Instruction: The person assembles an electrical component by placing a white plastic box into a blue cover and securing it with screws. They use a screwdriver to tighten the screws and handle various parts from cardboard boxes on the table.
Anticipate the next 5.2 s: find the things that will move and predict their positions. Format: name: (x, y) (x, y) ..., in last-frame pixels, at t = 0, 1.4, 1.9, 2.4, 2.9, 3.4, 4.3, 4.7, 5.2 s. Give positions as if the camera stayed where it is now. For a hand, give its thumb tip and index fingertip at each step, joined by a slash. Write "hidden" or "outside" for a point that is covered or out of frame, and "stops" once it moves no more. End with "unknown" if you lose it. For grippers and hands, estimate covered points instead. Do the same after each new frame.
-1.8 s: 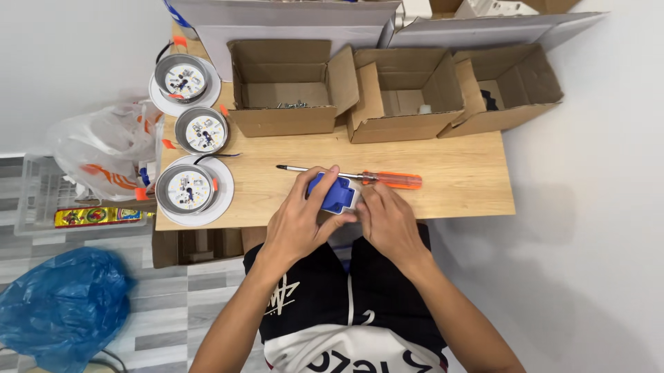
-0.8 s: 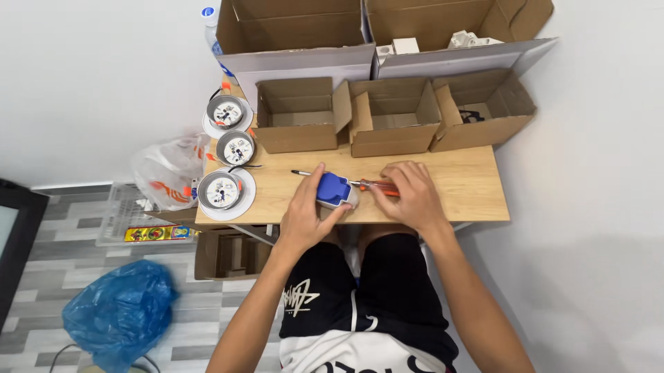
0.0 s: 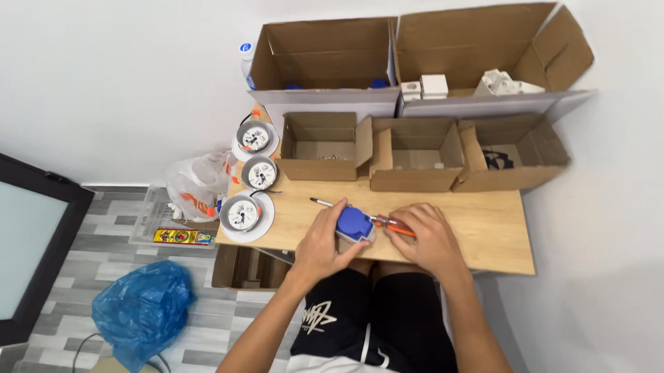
orange-handled screwdriver: (375, 219) (420, 160) (381, 141) (390, 136) (408, 136) (414, 138) (418, 144) (426, 144) (430, 145)
small silver screw: hidden (330, 151) (328, 149) (325, 138) (322, 132) (328, 134) (339, 136) (337, 133) (340, 138)
left hand: (367, 243)/(345, 199) (365, 228)/(344, 199) (361, 226)/(343, 197) (341, 219)/(330, 191) (328, 136)/(312, 121) (324, 129)/(323, 124) (335, 139)/(337, 135) (332, 138)/(335, 132) (332, 140)/(337, 137)
right hand: (388, 230)/(388, 216) (446, 167)/(466, 152) (400, 154)/(424, 133) (415, 143)/(442, 128) (442, 139)/(474, 131) (448, 144)/(482, 134) (448, 151)/(476, 142) (459, 150)/(490, 142) (464, 150)/(494, 142)

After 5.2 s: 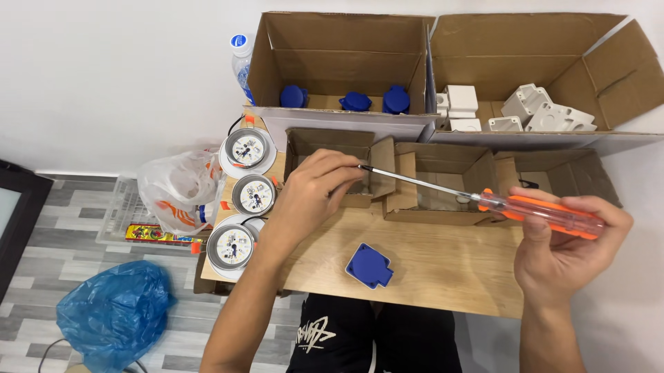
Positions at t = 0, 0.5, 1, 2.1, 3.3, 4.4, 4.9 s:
blue socket cover on white box: (368, 266) (368, 266) (368, 266) (374, 247) stops
orange-handled screwdriver: (485, 200) (476, 184) (520, 231) (453, 247) (425, 247) stops
small silver screw: (359, 166) (360, 159) (379, 201) (390, 254) stops
left hand: (353, 176)/(361, 175) (359, 180)/(363, 171) (374, 212)/(377, 196) (379, 269)/(378, 241) stops
right hand: (533, 214)/(570, 205) (520, 200)/(555, 184) (584, 252)/(561, 225) (481, 257)/(545, 216) (454, 247)/(464, 225) (432, 242)/(460, 218) (425, 246)/(450, 223)

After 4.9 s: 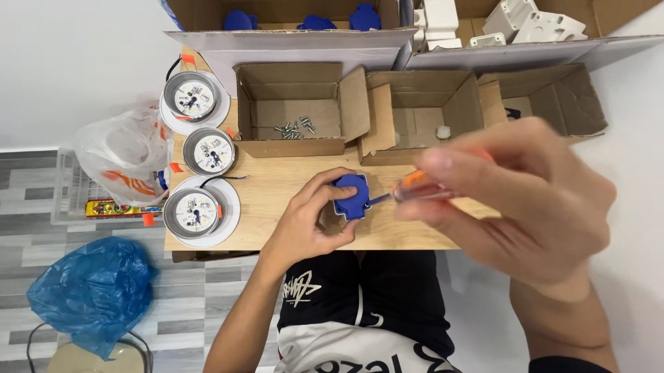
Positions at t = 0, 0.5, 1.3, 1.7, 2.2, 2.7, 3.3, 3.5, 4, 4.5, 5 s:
orange-handled screwdriver: (403, 191) (410, 185) (396, 191) (401, 187) (402, 187) (400, 195) (398, 188) (400, 189) (398, 190) (384, 200) (391, 203)
small silver screw: (367, 205) (369, 206) (368, 211) (369, 214) (370, 215) (368, 215) (368, 214) (367, 213) (359, 210) (333, 186) (347, 193)
right hand: (405, 190)/(434, 159) (402, 188)/(451, 143) (427, 194)/(420, 144) (402, 194)/(429, 134) (395, 187)/(421, 140) (395, 204)/(421, 158) (414, 187)/(416, 137) (406, 188)/(422, 155) (411, 187)/(424, 149) (393, 212)/(398, 144) (426, 243)/(417, 197)

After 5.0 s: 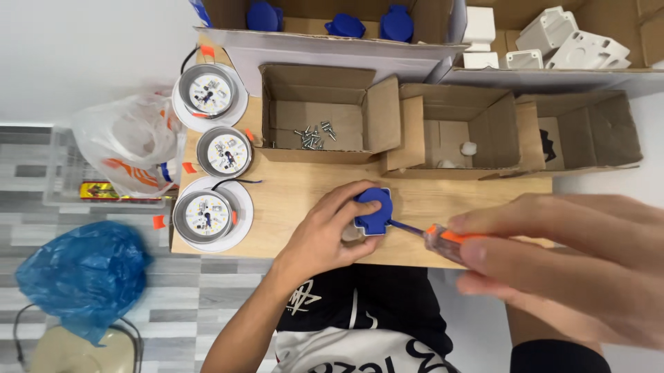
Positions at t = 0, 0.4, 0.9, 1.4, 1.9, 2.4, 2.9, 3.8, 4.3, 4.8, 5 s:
blue socket cover on white box: (371, 212) (387, 212) (468, 220) (468, 220) (469, 220) (468, 220) (471, 220) stops
orange-handled screwdriver: (437, 238) (554, 168) (536, 87) (394, 77) (378, 83) (383, 76) (460, 52) (587, 37) (601, 36) (617, 34) (617, 37)
small silver screw: (388, 222) (405, 220) hidden hidden hidden hidden hidden hidden hidden hidden hidden
small silver screw: hidden hidden hidden (348, 99) (342, 99) (345, 93) (386, 72) (398, 84) (402, 80) (399, 75) (406, 76)
left hand: (382, 233)/(374, 206) (399, 239)/(394, 206) (472, 240)/(486, 212) (467, 234)/(480, 211) (468, 235)/(482, 211) (465, 234)/(481, 211) (471, 245)/(481, 210) (371, 100)/(367, 79) (376, 93)/(373, 86) (365, 92)/(360, 68) (367, 87)/(366, 74)
right hand: (470, 283)/(473, 240) outside/(594, 113) (581, 95)/(655, 41) (418, 92)/(425, 38) (398, 90)/(392, 57) (399, 84)/(402, 53) (488, 51)/outside outside outside outside outside

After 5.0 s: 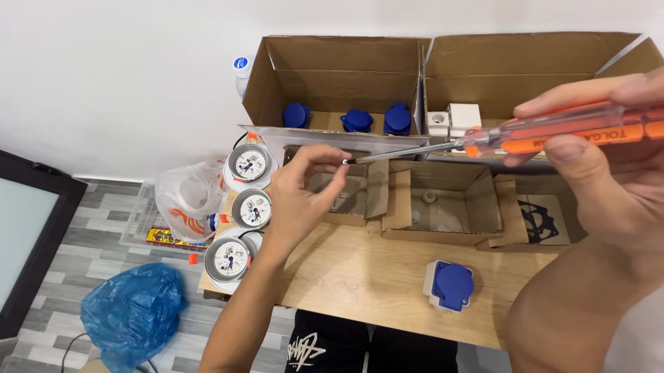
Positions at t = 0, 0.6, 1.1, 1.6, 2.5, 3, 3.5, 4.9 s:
blue socket cover on white box: (449, 286) (449, 286) (449, 286) (449, 286) (373, 277) (353, 265) stops
orange-handled screwdriver: (482, 141) (472, 146) (442, 172) (491, 183) (479, 225) (399, 271) (375, 273) (371, 269)
small silver screw: (345, 162) (346, 162) (351, 167) (424, 194) (426, 244) (349, 286) (337, 282) hidden
left hand: (344, 166)/(340, 157) (343, 167)/(339, 153) (342, 172)/(344, 160) (382, 220)/(381, 210) (391, 292)/(380, 272) (365, 282)/(349, 257) stops
right hand: (565, 135)/(608, 97) (546, 147)/(591, 114) (503, 189)/(494, 174) (522, 186)/(600, 121) (507, 237)/(551, 171) (431, 274)/(428, 234) (400, 289)/(393, 266) (395, 271)/(349, 280)

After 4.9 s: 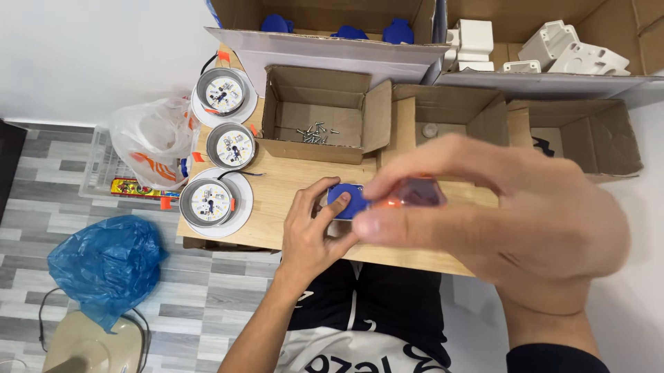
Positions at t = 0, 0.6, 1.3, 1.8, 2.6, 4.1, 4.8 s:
orange-handled screwdriver: (394, 199) (381, 204) (389, 192) (384, 199) (384, 212) (380, 206) (379, 204)
right hand: (421, 200)/(370, 212) (386, 198)/(368, 180) (372, 204)/(362, 187) (383, 210)/(375, 182) (372, 227)/(360, 183) (354, 229)/(360, 193) (423, 205)/(365, 181)

